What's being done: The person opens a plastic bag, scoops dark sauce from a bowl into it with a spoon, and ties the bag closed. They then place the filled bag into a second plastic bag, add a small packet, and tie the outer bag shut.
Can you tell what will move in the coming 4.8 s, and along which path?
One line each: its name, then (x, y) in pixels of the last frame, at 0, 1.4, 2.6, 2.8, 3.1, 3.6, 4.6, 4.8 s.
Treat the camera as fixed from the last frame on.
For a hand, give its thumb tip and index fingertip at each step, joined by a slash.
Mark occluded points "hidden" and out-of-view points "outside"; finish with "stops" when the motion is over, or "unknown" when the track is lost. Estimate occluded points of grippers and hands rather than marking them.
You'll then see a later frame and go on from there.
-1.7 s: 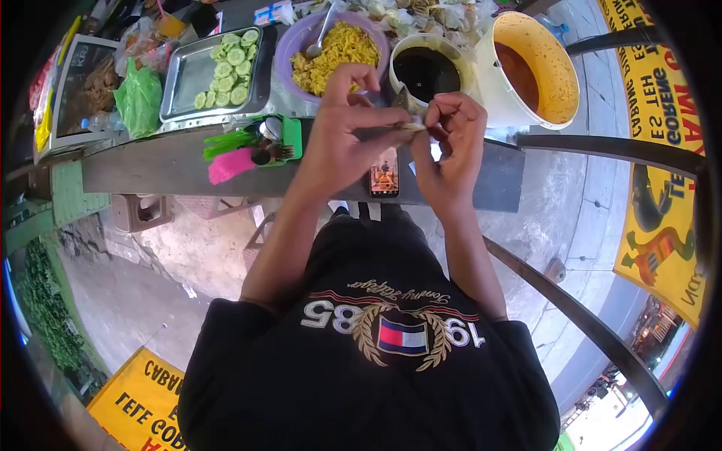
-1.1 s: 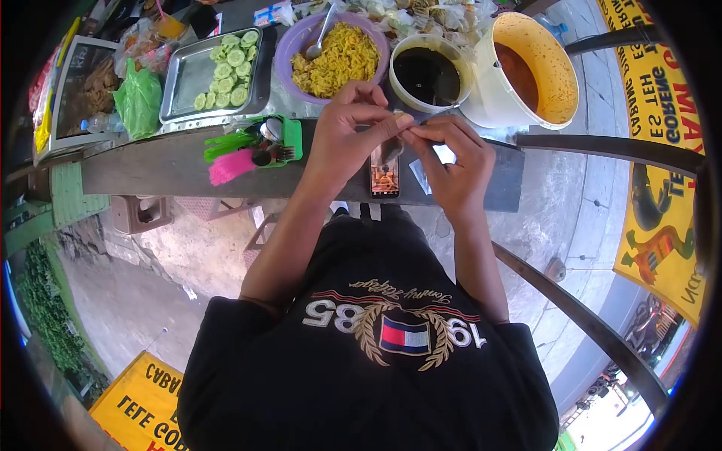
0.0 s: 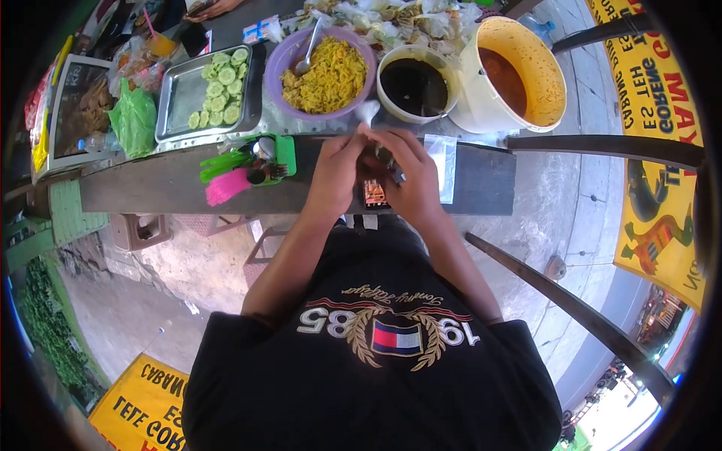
small clear plastic bag: (441, 167) (439, 161) (443, 173) (443, 171) (446, 171) (445, 169) (497, 223) (486, 232)
left hand: (359, 131)/(378, 140) (320, 159)/(337, 168) (352, 200)/(375, 183) (352, 201)/(374, 183) (351, 200)/(375, 182) (394, 213)/(408, 202) (460, 181)/(467, 185) (465, 222)/(482, 205)
right hand: (373, 163)/(373, 132) (449, 184)/(456, 180) (453, 188)/(453, 191) (456, 188)/(455, 192) (457, 187)/(456, 189) (456, 186)/(457, 186) (501, 205)/(494, 204) (498, 215)/(491, 218)

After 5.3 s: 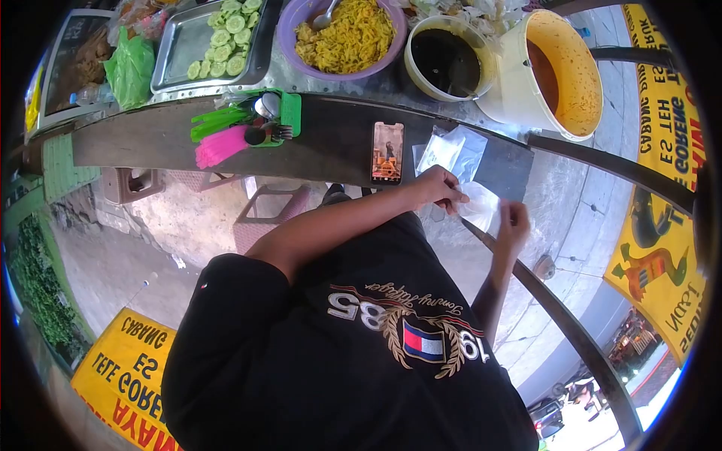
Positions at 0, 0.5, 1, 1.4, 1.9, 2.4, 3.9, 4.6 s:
small clear plastic bag: (478, 206) (473, 201) (474, 185) (463, 182) (446, 201) (430, 190) (345, 139) (391, 57)
metal sauce spoon: (458, 87) (458, 87) (458, 87) (458, 87) (458, 87) (458, 87) (474, 89) (478, 95)
left hand: (467, 201)/(458, 200) (474, 205)/(452, 198) (468, 196)/(455, 190) (458, 173)/(460, 163) (442, 196)/(453, 183) (428, 186)/(434, 189) (350, 134)/(353, 126) (396, 49)/(400, 42)
right hand: (502, 201)/(504, 202) (474, 198)/(482, 191) (480, 196)/(491, 174) (469, 200)/(471, 172) (457, 204)/(459, 173) (450, 190)/(455, 171) (478, 91)/(481, 93) (489, 91)/(486, 100)

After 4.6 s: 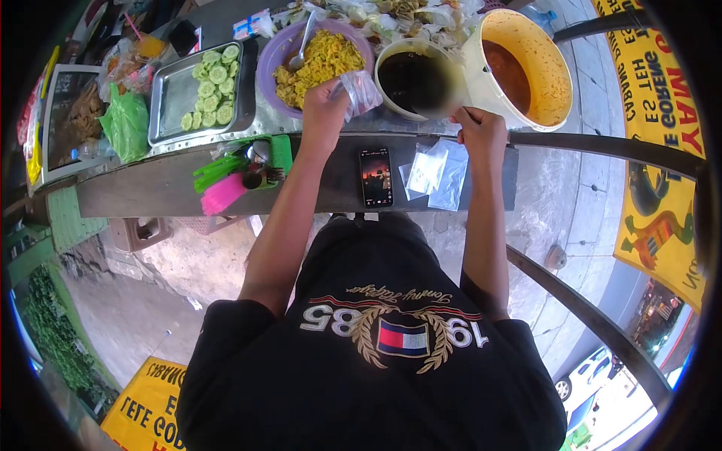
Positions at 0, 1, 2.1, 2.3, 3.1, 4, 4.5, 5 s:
small clear plastic bag: (359, 92) (370, 79) (417, 78) (419, 71) (422, 108) (401, 146) (400, 161) (368, 168)
metal sauce spoon: (447, 109) (424, 95) (448, 85) (452, 81) hidden hidden (433, 105) (433, 105)
left hand: (361, 85)/(364, 77) (376, 76)/(374, 66) (420, 80)/(421, 72) (423, 71)/(424, 58) (410, 96)/(428, 94) (377, 147)/(372, 137) (409, 164)/(406, 182) (362, 162)/(366, 152)
right hand: (454, 105)/(454, 114) (434, 93)/(439, 92) (467, 88)/(469, 86) (469, 89)/(472, 80) (447, 116)/(432, 115) (447, 151)/(466, 132) (413, 160)/(410, 156) (376, 169)/(385, 172)

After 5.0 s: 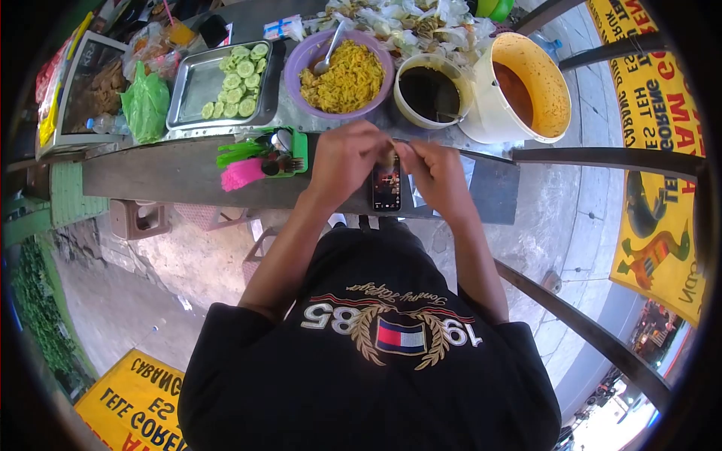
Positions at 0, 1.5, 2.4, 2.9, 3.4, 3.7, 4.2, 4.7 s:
small clear plastic bag: (389, 156) (373, 169) hidden hidden hidden hidden hidden hidden
small clear plastic bag: (458, 186) (458, 186) (458, 186) (456, 183) (456, 181) (459, 191) (380, 233) (366, 227)
left hand: (385, 149)/(389, 140) (370, 163)/(371, 166) (470, 40)/(468, 42) (403, 173)/(404, 179) (371, 167)/(373, 173) (349, 177)/(354, 182) (372, 225)/(382, 217) (356, 220)/(349, 220)
right hand: (397, 157)/(404, 161) (375, 178)/(379, 171) (466, 190)/(472, 190) (456, 184)/(467, 180) (457, 188)/(464, 185) (463, 190)/(466, 191) (398, 239)/(399, 221) (379, 214)/(383, 204)

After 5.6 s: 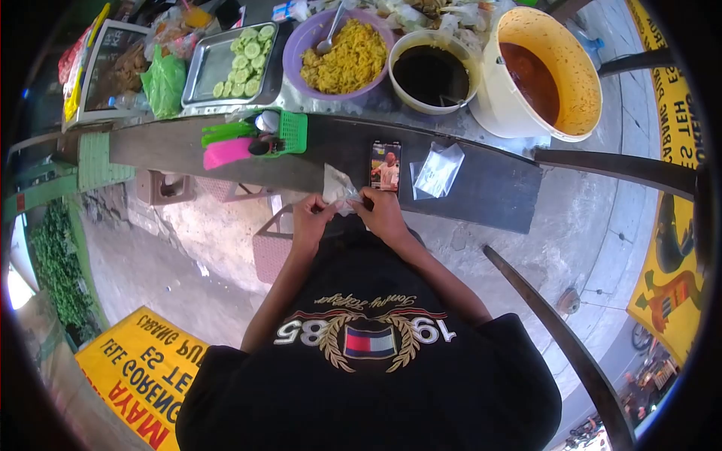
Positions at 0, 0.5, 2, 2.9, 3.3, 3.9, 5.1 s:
small clear plastic bag: (340, 189) (321, 205) (319, 195) (323, 167) (331, 160) (336, 150) (374, 67)
left hand: (341, 206)/(327, 214) (313, 214)/(310, 202) (320, 194)/(323, 181) (324, 165)/(327, 155) (334, 157)/(336, 147) (339, 147)/(341, 138) (377, 61)/(378, 54)
right hand: (352, 204)/(366, 205) (331, 213)/(326, 197) (421, 124)/(422, 126) (454, 100)/(455, 98) (445, 95)/(445, 94) (454, 87)/(457, 85) (465, 91)/(467, 92)

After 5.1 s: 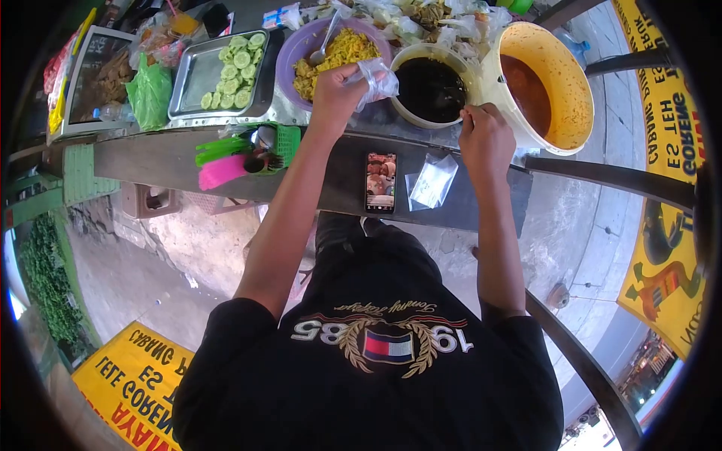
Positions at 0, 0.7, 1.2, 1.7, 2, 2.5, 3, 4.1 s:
small clear plastic bag: (376, 83) (361, 88) (353, 98) (341, 108) (339, 111) (324, 93) (326, 98) (340, 92)
metal sauce spoon: (461, 110) (456, 85) (435, 113) (447, 82) (452, 104) (432, 94) (422, 103) (429, 108)
left hand: (380, 78)/(380, 69) (364, 82)/(365, 75) (354, 91)/(357, 83) (341, 100)/(343, 92) (339, 104)/(341, 95) (322, 84)/(330, 78) (322, 88)/(332, 83) (338, 83)/(346, 78)
right hand: (466, 109)/(468, 110) (456, 103)/(455, 103) (438, 120)/(440, 120) (448, 89)/(449, 92) (460, 109)/(462, 112) (433, 87)/(439, 89) (433, 120)/(428, 114) (439, 121)/(436, 117)

